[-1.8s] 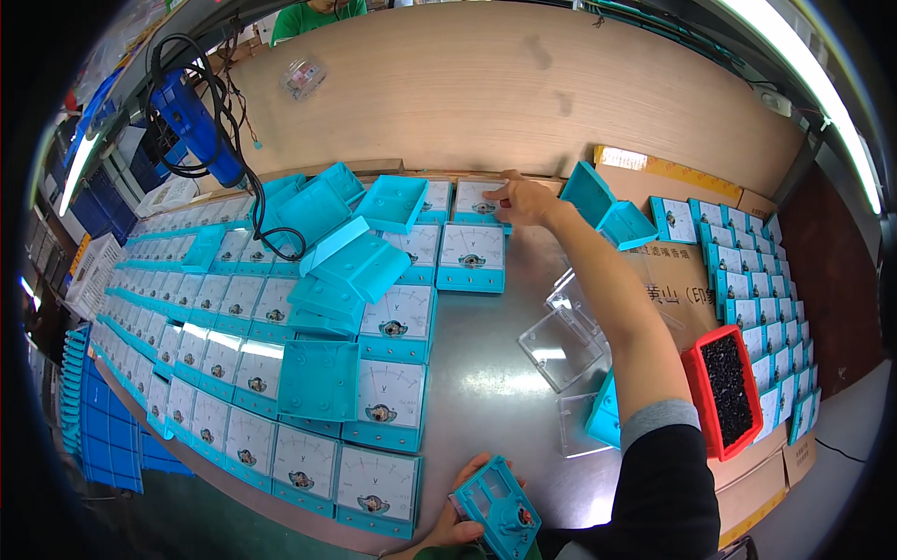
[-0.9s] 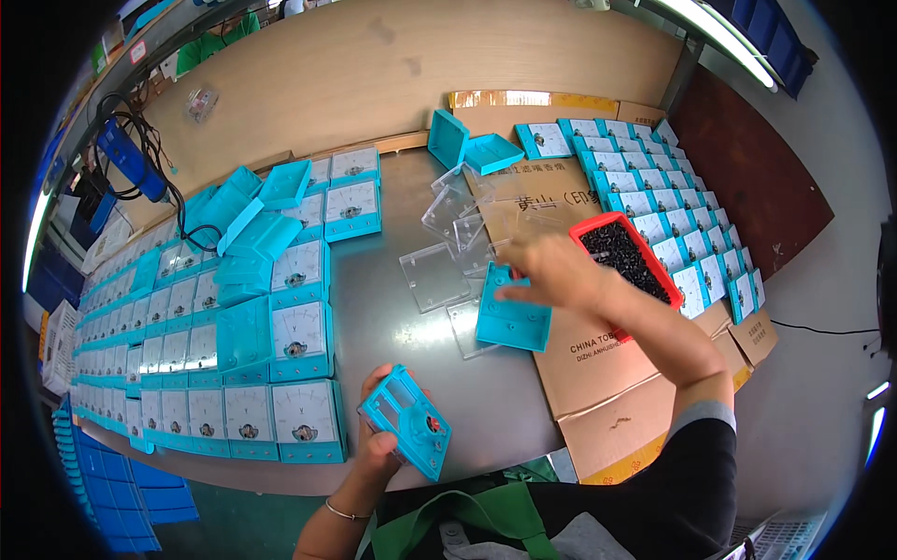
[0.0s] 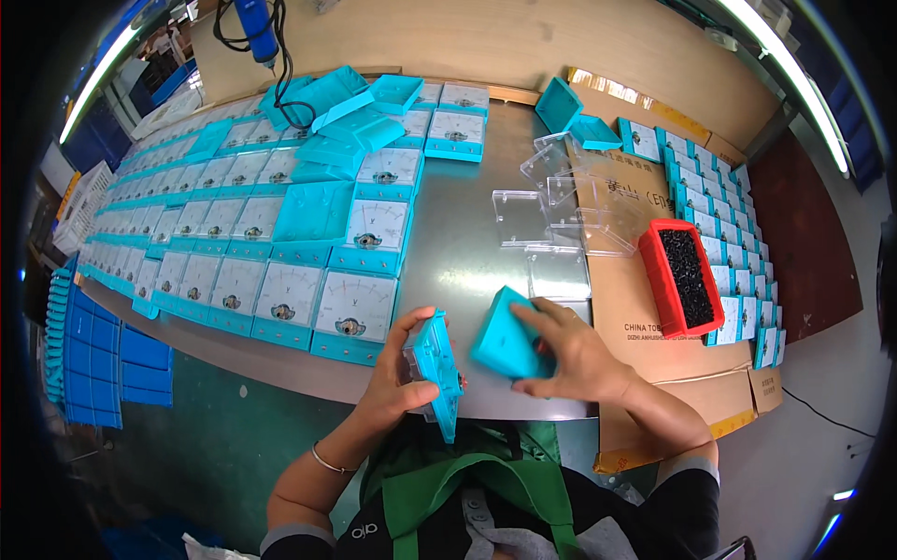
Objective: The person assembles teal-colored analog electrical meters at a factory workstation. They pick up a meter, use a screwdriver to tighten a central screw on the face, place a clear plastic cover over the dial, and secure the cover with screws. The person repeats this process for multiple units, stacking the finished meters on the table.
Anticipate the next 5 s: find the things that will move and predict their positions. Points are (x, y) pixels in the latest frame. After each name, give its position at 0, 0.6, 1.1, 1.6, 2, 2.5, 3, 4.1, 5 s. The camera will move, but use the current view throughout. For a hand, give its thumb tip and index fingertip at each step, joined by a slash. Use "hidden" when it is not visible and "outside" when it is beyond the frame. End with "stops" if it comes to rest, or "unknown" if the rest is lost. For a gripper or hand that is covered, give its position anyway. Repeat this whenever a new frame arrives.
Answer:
teal analog voltmeter: (436, 372) (477, 367) (461, 329) (481, 258) (500, 259) (455, 181) stops
teal plastic back case: (510, 337) (513, 349) (480, 307) (497, 230) (524, 283) hidden hidden hidden hidden
teal analog voltmeter: (639, 139) (639, 139) (639, 139) (639, 139) (639, 139) (639, 139) (643, 146) (501, 320) (480, 325)
red-handled screwdriver: (541, 346) (544, 351) (547, 357) (554, 273) (562, 229) hidden hidden (584, 297) (609, 267)
left hand: (441, 387)/(435, 310) (481, 374)/(462, 299) (488, 375)/(450, 284) (457, 319)/(484, 288) (467, 287)/(508, 261) (425, 217)/(460, 178) (444, 221)/(469, 177) (497, 338)/(499, 312) (480, 353)/(478, 328)
right hand: (523, 391)/(517, 311) (533, 378)/(507, 313) (499, 383)/(500, 303) (515, 287)/(517, 239) (534, 235)/(532, 199) (633, 182)/(631, 177) (633, 159)/(633, 156) (613, 275)/(595, 260) (583, 277)/(579, 268)

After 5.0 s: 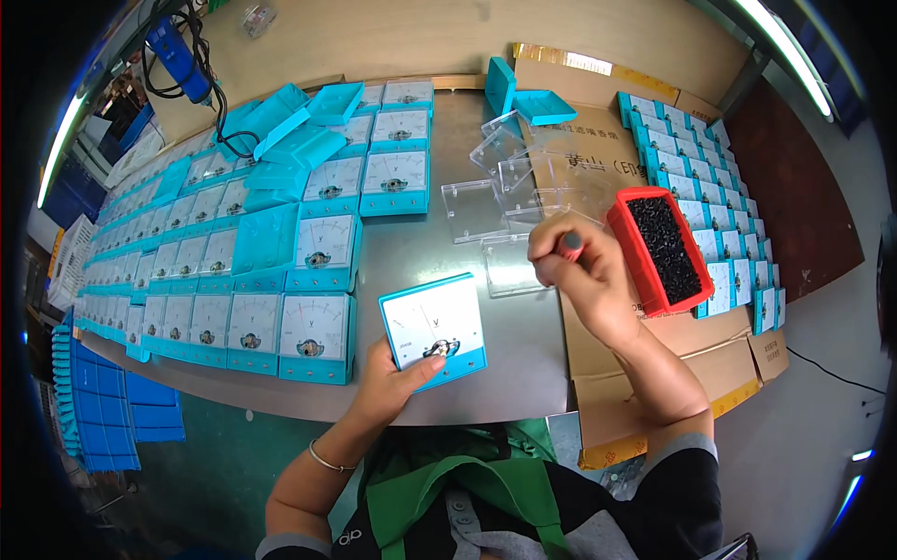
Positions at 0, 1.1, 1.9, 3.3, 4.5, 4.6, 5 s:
teal analog voltmeter: (433, 330) (406, 340) (428, 334) (430, 347) (452, 303) stops
clear plastic dial cover: (513, 265) (476, 310) (505, 302) (496, 304) (506, 300) stops
red-handled screwdriver: (565, 252) hidden hidden (508, 300) (542, 323) (547, 315) (533, 299)
left hand: (442, 357)/(440, 330) (408, 364)/(401, 329) (425, 351)/(423, 322) (433, 371)/(434, 341) (444, 311)/(454, 297) (443, 312)/(453, 298) (441, 321)/(453, 301)
right hand: (537, 266)/(532, 257) (486, 340)/(475, 296) (671, 258)/(672, 254) (510, 321)/(505, 299) (520, 328)/(533, 320) (526, 320)/(542, 312) (510, 314)/(527, 301)

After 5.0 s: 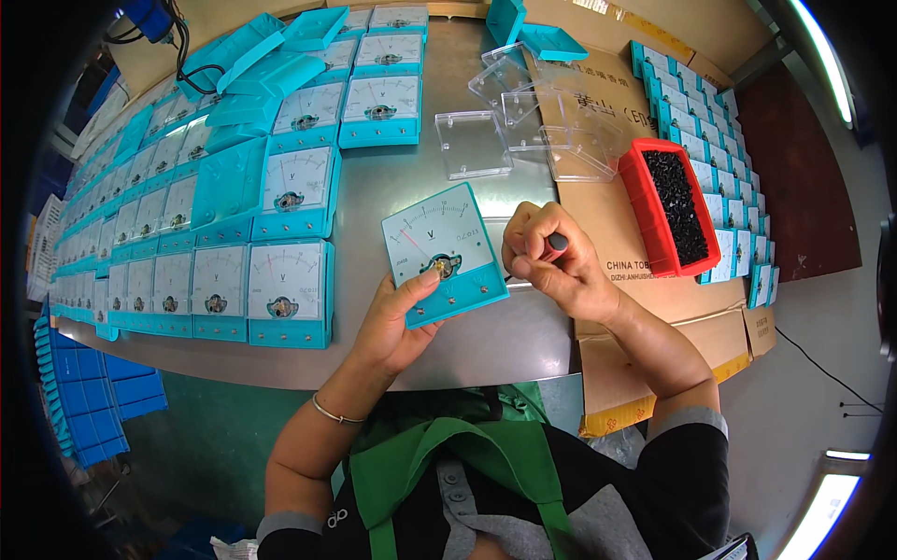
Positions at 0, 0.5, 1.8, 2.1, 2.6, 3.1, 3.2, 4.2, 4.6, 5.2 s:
teal analog voltmeter: (444, 255) (428, 299) (459, 316) (478, 321) (481, 327) (491, 336) (490, 336) (466, 278) (457, 304) (435, 320)
clear plastic dial cover: (507, 252) (514, 251) (460, 301) (480, 303) (483, 310) (492, 319) (491, 319) (452, 279) (419, 289) (390, 307)
teal plastic back case: (552, 42) (552, 42) (552, 42) (552, 42) (552, 42) (552, 42) (552, 42) (552, 42) (552, 42) (539, 108)
red-handled screwdriver: (544, 252) (551, 267) (541, 305) hidden hidden hidden hidden (528, 336) (553, 84) (552, 166)
small black adjusting screw: (506, 279) (504, 277) (458, 341) (476, 343) (477, 350) (484, 360) (484, 360) hidden hidden hidden
left hand: (432, 274)/(444, 248) (425, 325)/(420, 286) (448, 350)/(451, 299) (467, 357)/(477, 305) (462, 362)/(479, 312) (469, 373)/(486, 318) (469, 374)/(486, 319) (481, 328)/(404, 218) (430, 307)/(452, 231) (404, 332)/(452, 240)
right hand: (515, 268)/(538, 254) (538, 283)/(525, 235) (506, 314)/(492, 300) (487, 343)/(478, 334) (487, 344)/(469, 305) (491, 354)/(468, 302) (488, 354)/(469, 304) (502, 335)/(530, 315) (540, 92)/(540, 79) (579, 118)/(577, 94)

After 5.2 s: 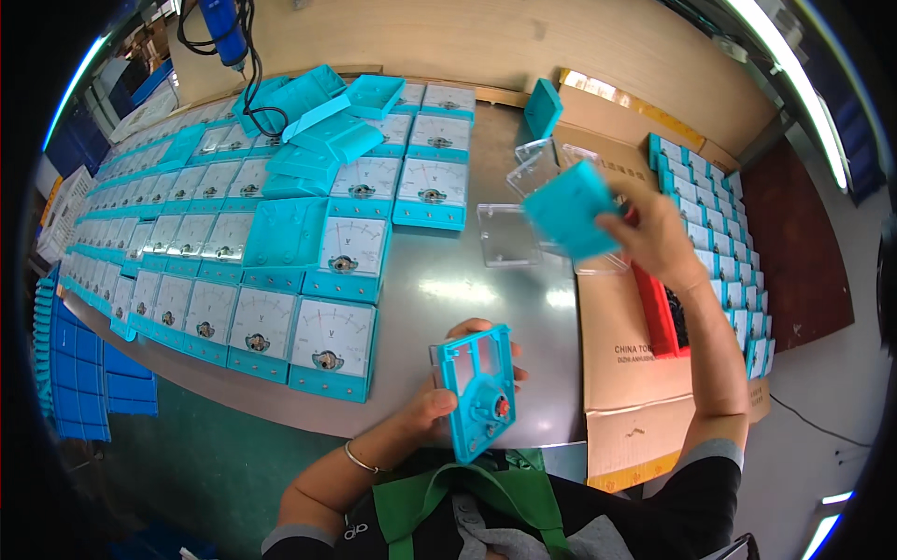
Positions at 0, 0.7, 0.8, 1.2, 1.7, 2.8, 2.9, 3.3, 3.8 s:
teal analog voltmeter: (476, 391) (467, 383) (469, 381) (469, 372) (472, 376) (424, 260) stops
clear plastic dial cover: (439, 375) (446, 369) (448, 367) (448, 358) (459, 368) (426, 246) stops
teal plastic back case: (575, 211) (519, 367) (519, 361) (510, 360) (499, 373) hidden hidden hidden hidden
teal analog voltmeter: (757, 358) (757, 358) (757, 358) (757, 358) (757, 358) (757, 358) (761, 361) (761, 360) (522, 340)
red-handled screwdriver: (581, 266) (555, 405) (553, 404) (548, 400) (523, 385) hidden hidden hidden (618, 358)
left hand: (454, 398)/(493, 324) (475, 394)/(459, 314) (478, 391)/(461, 312) (475, 378)/(460, 306) (504, 419)/(459, 312) (411, 310)/(447, 249) (417, 315)/(453, 254) (446, 385)/(472, 344) (506, 333)/(532, 326)
right hand: (607, 224)/(608, 201) (541, 379)/(510, 318) (543, 375)/(511, 316) (531, 383)/(508, 319) (501, 431)/(502, 337) (741, 351)/(745, 349) (747, 365)/(754, 365) (756, 371)/(759, 375) (577, 389)/(575, 366)

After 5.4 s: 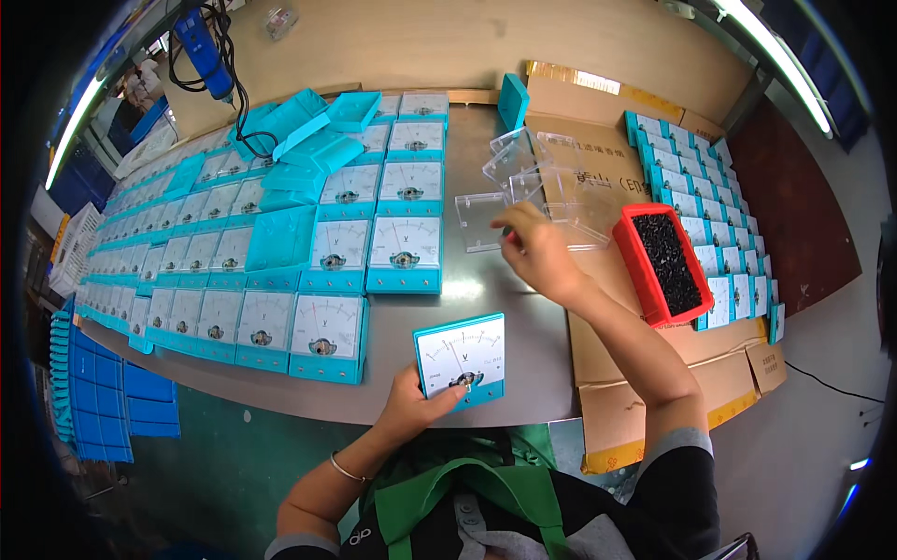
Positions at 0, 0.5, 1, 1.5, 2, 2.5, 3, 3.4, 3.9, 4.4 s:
teal analog voltmeter: (461, 363) (438, 360) (462, 329) (457, 310) (442, 338) (439, 339) (437, 342) (438, 343) (460, 313) (463, 317)
clear plastic dial cover: (485, 221) (502, 301) (516, 334) (505, 323) stops
red-handled screwdriver: hidden (569, 356) (593, 340) (574, 341) (554, 342) (533, 342) (518, 354) (506, 320) (541, 316) (547, 310)
left hand: (461, 389)/(460, 359) (441, 387)/(439, 356) (459, 350)/(457, 324) (458, 331)/(454, 305) (439, 360)/(440, 330) (433, 359)/(434, 330) (436, 364)/(436, 336) (437, 366)/(439, 338) (447, 324)/(458, 303) (452, 328)/(460, 305)
right hand: (508, 237)/(511, 233) (534, 342)/(532, 347) (556, 332)/(555, 311) (664, 276)/(665, 273) (675, 273)/(677, 264) (527, 347)/(521, 340) (515, 355)/(516, 349) (512, 346)/(511, 328) (534, 285)/(528, 277) (537, 289)/(534, 279)

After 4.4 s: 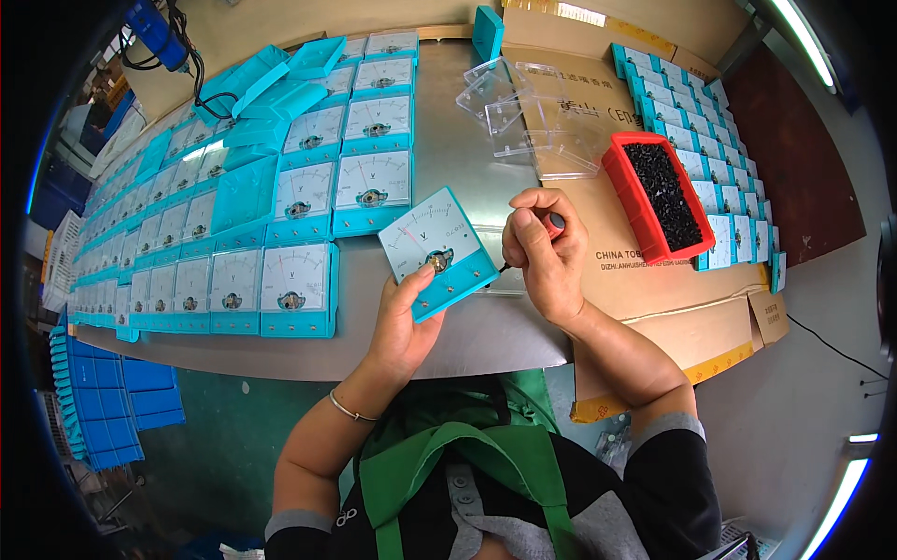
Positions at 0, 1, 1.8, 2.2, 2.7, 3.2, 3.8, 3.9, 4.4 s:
teal analog voltmeter: (437, 253) (394, 279) (412, 301) (433, 303) (444, 321) (454, 318) (453, 310) (432, 307) (434, 297)
clear plastic dial cover: (486, 259) (486, 259) (488, 230) (434, 282) (445, 303) (455, 301) (456, 294) (434, 290) (411, 300)
red-handled screwdriver: (531, 241) (514, 261) (544, 263) (498, 291) (501, 332) (512, 328) (525, 324) (527, 324) (494, 353)
small black adjusting screw: (488, 287) (486, 292) (490, 265) (435, 311) (447, 337) (453, 337) (455, 330) (437, 327) hidden
left hand: (427, 266)/(436, 242) (385, 296)/(393, 274) (419, 336)/(409, 291) (372, 292)/(424, 285) (415, 326)/(441, 296) (435, 348)/(455, 302) (435, 339)/(448, 297) (429, 338)/(437, 293) (459, 337)/(396, 238)
right hand: (518, 217)/(514, 206) (490, 262)/(501, 251) (511, 297)/(502, 227) (470, 330)/(448, 274) (481, 356)/(454, 304) (471, 339)/(464, 337) (474, 333)/(463, 325) (488, 325)/(472, 320) (455, 362)/(477, 336)

